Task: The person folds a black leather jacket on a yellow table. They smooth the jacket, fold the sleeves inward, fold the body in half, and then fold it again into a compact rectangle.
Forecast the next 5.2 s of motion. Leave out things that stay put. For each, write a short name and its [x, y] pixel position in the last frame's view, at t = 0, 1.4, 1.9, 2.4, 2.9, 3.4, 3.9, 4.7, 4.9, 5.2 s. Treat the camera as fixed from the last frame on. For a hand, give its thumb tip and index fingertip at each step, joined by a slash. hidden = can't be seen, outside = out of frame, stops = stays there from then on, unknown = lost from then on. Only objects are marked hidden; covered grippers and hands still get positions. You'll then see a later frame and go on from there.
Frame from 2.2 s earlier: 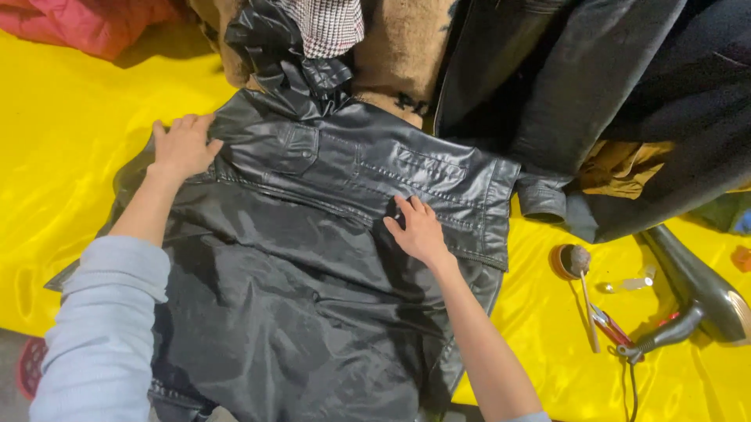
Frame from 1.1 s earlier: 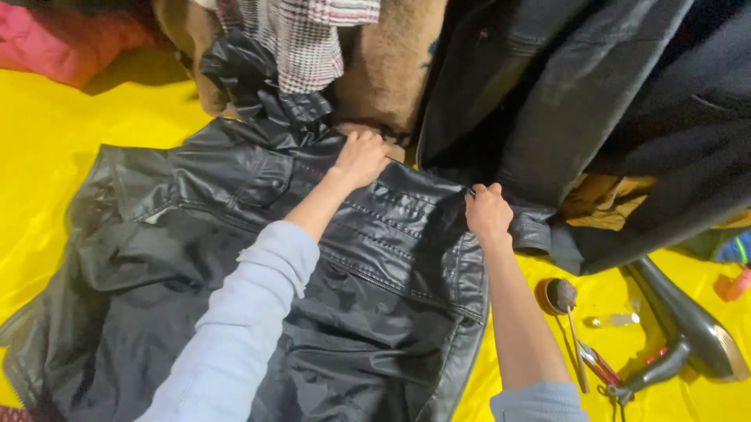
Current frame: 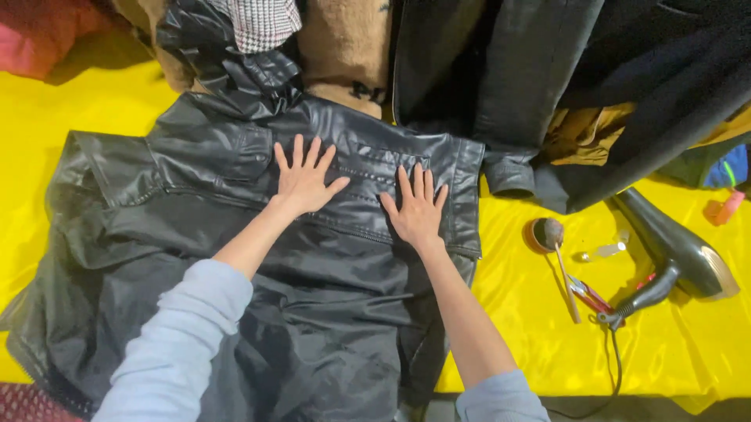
left hand: [346, 176]/[330, 148] [338, 183]/[334, 147] [346, 180]/[334, 148] [348, 179]/[334, 149] [433, 196]/[423, 168] [367, 174]/[359, 145] [388, 194]/[377, 162] [356, 186]/[345, 158] [353, 188]/[342, 161] [337, 195]/[330, 167]
right hand: [381, 192]/[401, 167] [332, 182]/[349, 156] [369, 178]/[385, 155] [426, 192]/[447, 172] stops

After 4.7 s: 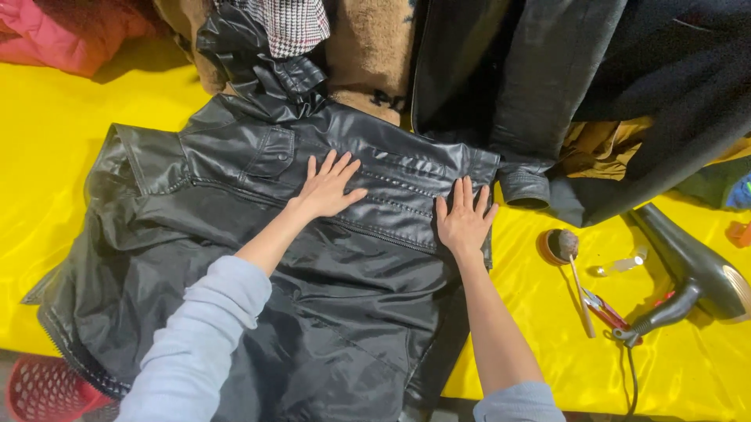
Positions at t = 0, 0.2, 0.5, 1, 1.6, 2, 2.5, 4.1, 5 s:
black leather jacket: [293, 246] [293, 247] [294, 252] [290, 248] [294, 246] [289, 254] [284, 253] [305, 247] [309, 224]
left hand: [370, 187]/[360, 161] [366, 189]/[357, 164] [351, 195]/[345, 168] [340, 199]/[341, 168] [296, 206]/[296, 172] [270, 210]/[273, 180] [21, 274]/[6, 252] [2, 122]/[10, 106] [111, 146]/[83, 165]
right hand: [439, 196]/[458, 180] [440, 197]/[459, 181] [440, 200]/[461, 181] [363, 211]/[375, 184] [417, 259]/[429, 231] [420, 271]/[426, 244] outside [462, 300]/[413, 283] [460, 247]/[481, 235]

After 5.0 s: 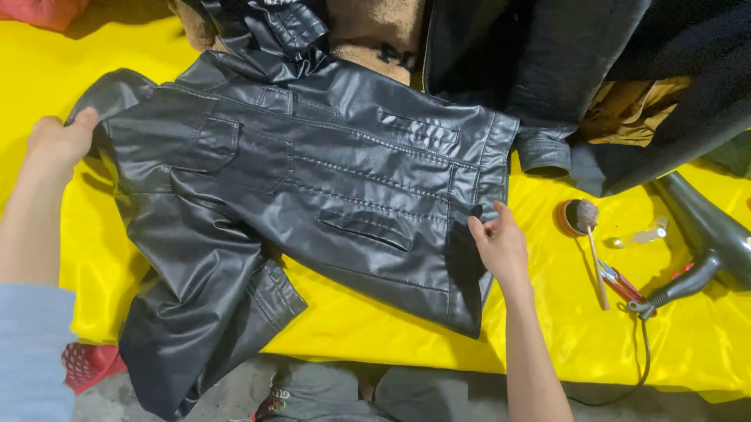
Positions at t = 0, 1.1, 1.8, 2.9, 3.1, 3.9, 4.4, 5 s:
black leather jacket: [311, 193] [317, 200] [307, 195] [312, 202] [328, 189] [313, 190] [313, 202] [296, 186]
left hand: [90, 109]/[62, 130] [274, 100]/[256, 99] [366, 185]/[389, 154] [278, 152]/[254, 125] [280, 65]/[253, 52] [328, 196]/[329, 154] [253, 159]/[259, 124] [129, 140]/[125, 136]
right hand: [472, 218]/[494, 204] [409, 230]/[422, 194] [345, 216]/[372, 182] [518, 255]/[522, 253] [617, 153]/[615, 150] [384, 291]/[404, 246] [425, 226]/[448, 200] [483, 287]/[471, 266]

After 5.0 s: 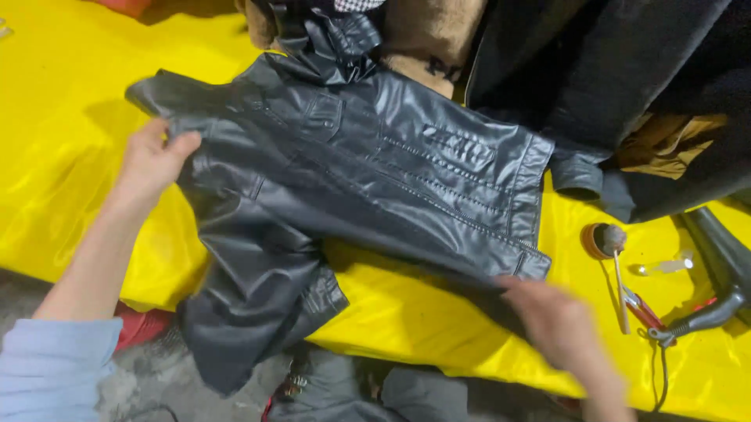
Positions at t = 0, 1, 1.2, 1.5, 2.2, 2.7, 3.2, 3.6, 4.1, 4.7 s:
black leather jacket: [334, 188] [330, 205] [330, 208] [342, 213] [336, 208] [333, 207] [339, 204] [343, 200] [336, 201] [336, 196]
left hand: [197, 131]/[191, 127] [171, 140]/[166, 152] [179, 223]/[188, 215] [135, 139]/[101, 156] [274, 64]/[249, 74] outside [299, 134]/[288, 139] [276, 158]/[273, 153] [284, 127]/[261, 126] [125, 147]/[107, 187]
right hand: [513, 303]/[503, 282] outside [356, 411]/[360, 384] [552, 236]/[568, 236] [533, 141]/[541, 141] [534, 128]/[544, 128] [488, 236]/[497, 208] [522, 236]/[523, 231] [510, 220]/[516, 196] [526, 300]/[537, 325]

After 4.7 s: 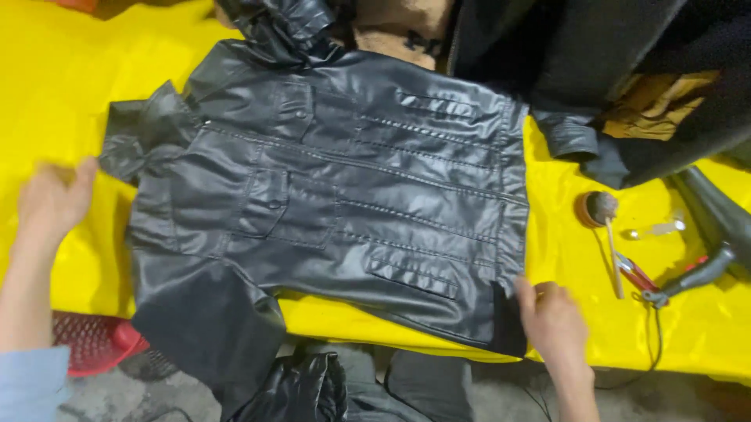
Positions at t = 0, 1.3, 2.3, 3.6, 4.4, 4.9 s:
black leather jacket: [323, 188] [319, 200] [336, 196] [338, 199] [320, 192] [344, 199]
left hand: [93, 158]/[81, 201] outside/[81, 406] [143, 234]/[158, 229] [287, 233]/[262, 176] outside [256, 28]/[252, 22]
right hand: [520, 279]/[534, 302] outside [615, 311]/[614, 288] [471, 201]/[487, 171] [276, 23]/[303, 4] [591, 101]/[591, 66]

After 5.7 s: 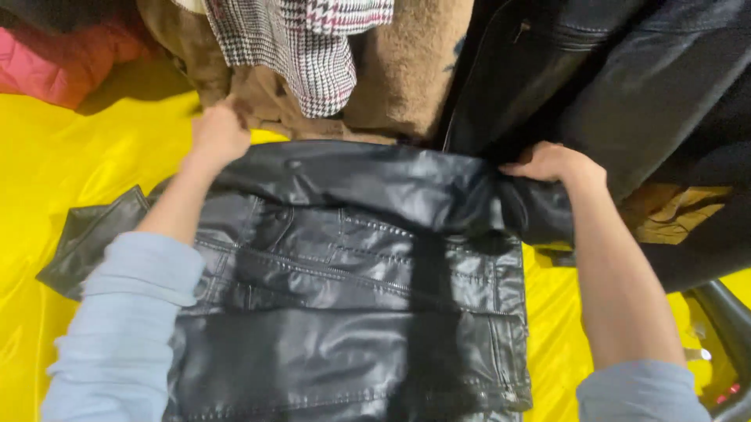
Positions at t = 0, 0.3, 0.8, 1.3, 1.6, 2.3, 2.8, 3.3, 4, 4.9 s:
black leather jacket: [334, 281] [329, 277] [320, 286] [316, 280] [317, 283] [310, 275] [319, 281] [321, 281] [295, 380] [296, 394]
left hand: [251, 128]/[241, 112] [318, 136]/[296, 147] [287, 229]/[297, 160] [209, 124]/[205, 120] [244, 125]/[239, 132] [310, 144]/[294, 116] [265, 163]/[256, 107] [254, 160]/[229, 136] [119, 395]/[130, 411] [198, 270]/[156, 290]
right hand: [493, 173]/[517, 169] [513, 182]/[523, 197] [480, 184]/[480, 190] [475, 167]/[478, 168] [464, 193]/[472, 178] [460, 197]/[468, 174] [473, 212]/[481, 191] [496, 205]/[509, 180] outside [506, 327]/[510, 320]

